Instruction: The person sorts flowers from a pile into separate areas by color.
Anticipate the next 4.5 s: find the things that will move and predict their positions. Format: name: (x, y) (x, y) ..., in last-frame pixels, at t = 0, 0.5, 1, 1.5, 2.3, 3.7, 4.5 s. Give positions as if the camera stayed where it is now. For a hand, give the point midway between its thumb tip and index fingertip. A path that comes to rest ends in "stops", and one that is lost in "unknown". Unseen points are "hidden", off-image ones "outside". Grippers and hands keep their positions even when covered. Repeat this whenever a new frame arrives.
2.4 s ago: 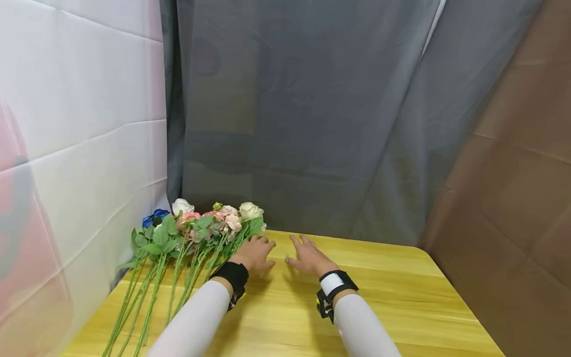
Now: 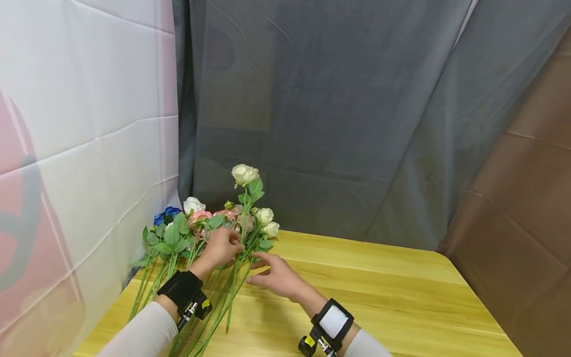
cream rose with short stem: (242, 236) (253, 227) (266, 224) (278, 228) (324, 230) (409, 249) (455, 276)
left hand: (247, 249) (261, 244) (274, 239) (263, 246) (247, 257) (245, 266) (241, 265)
right hand: (255, 266) (258, 264) (269, 262) (282, 265) (328, 268) (415, 287) (473, 313)

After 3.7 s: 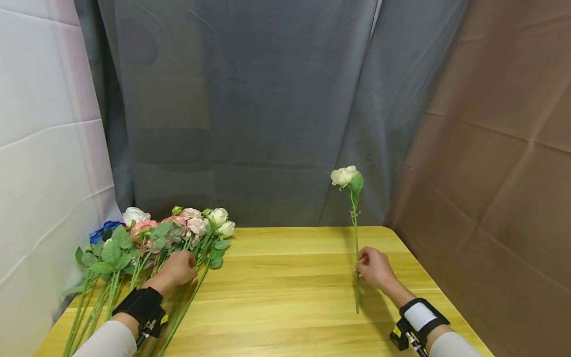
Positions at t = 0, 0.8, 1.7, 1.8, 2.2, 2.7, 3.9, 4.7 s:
cream rose with short stem: (355, 230) (396, 249) (408, 259) (409, 260) (414, 264) (412, 265) stops
round cream rose with long stem: (199, 255) (199, 255) (196, 257) (196, 256) (200, 251) (209, 249) (256, 245) (277, 244)
left hand: (199, 271) (195, 271) (197, 262) (197, 261) (204, 255) (216, 249) (264, 240) (285, 243)
right hand: (364, 264) (414, 278) unknown

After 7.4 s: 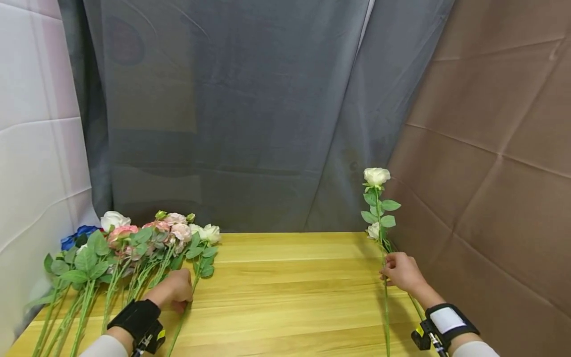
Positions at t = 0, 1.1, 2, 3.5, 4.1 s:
round cream rose with long stem: (383, 252) (419, 264) (409, 270) stops
open cream rose with long stem: (195, 283) (194, 286) (206, 274) (245, 256) (263, 247)
left hand: (198, 295) (194, 299) (209, 287) (252, 259) (270, 252)
right hand: (389, 271) (428, 279) (424, 283) (307, 271) (277, 282)

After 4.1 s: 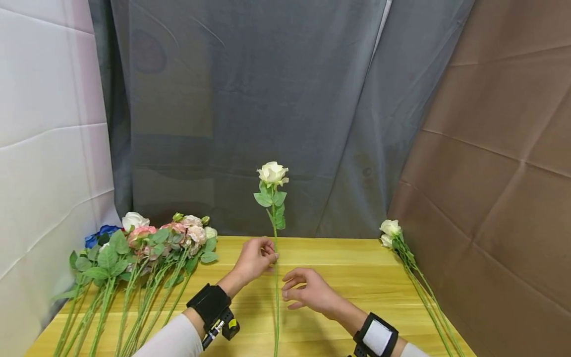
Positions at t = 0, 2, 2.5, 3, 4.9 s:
open cream rose with long stem: (277, 250) (343, 249) (368, 258) (392, 268) (397, 282)
leafy cream rose with long stem: (188, 279) (188, 279) hidden hidden (242, 262)
right hand: (289, 286) (348, 274) (375, 281) (401, 288) (395, 297)

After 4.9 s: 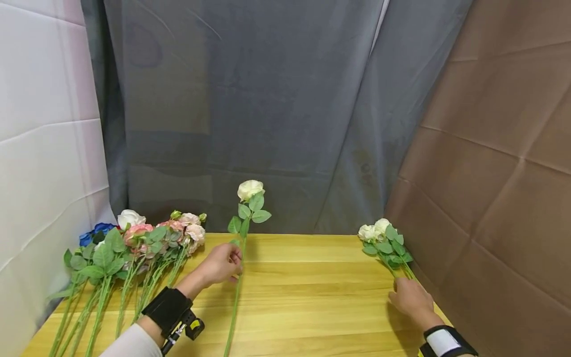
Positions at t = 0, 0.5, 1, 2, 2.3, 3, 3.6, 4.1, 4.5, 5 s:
leafy cream rose with long stem: (242, 260) (270, 256) (288, 254) (341, 251) (363, 253) (399, 265) (412, 275) (415, 279) (412, 280) (410, 281)
pale pink double flower with bud: (175, 272) (175, 272) (175, 272) (175, 272) (175, 272) (175, 272) (175, 272) (177, 271) (181, 269) (195, 260)
left hand: (248, 266) (276, 261) (295, 259) (248, 270) (217, 272) (177, 276) (177, 275) (176, 278) (182, 277) (199, 267)
right hand: (394, 294) (316, 281) (294, 288) (347, 275) (369, 275) (411, 283) (428, 293) (427, 300) (426, 292) (392, 275)

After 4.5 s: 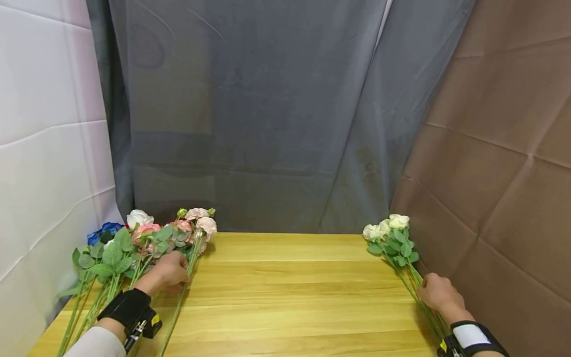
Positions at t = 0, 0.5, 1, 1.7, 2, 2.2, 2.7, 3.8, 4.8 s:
pale pink double flower with bud: (190, 268) (204, 259) (229, 252) (266, 250) (277, 251) (280, 251) (288, 255) (358, 256) (400, 271)
left hand: (190, 276) (207, 266) (235, 257) (273, 249) (286, 251) (288, 252) (285, 261) (189, 270) unknown
right hand: (432, 293) (398, 275) (336, 275) (293, 286) (286, 288) (285, 291) (295, 288) (363, 282) (410, 294)

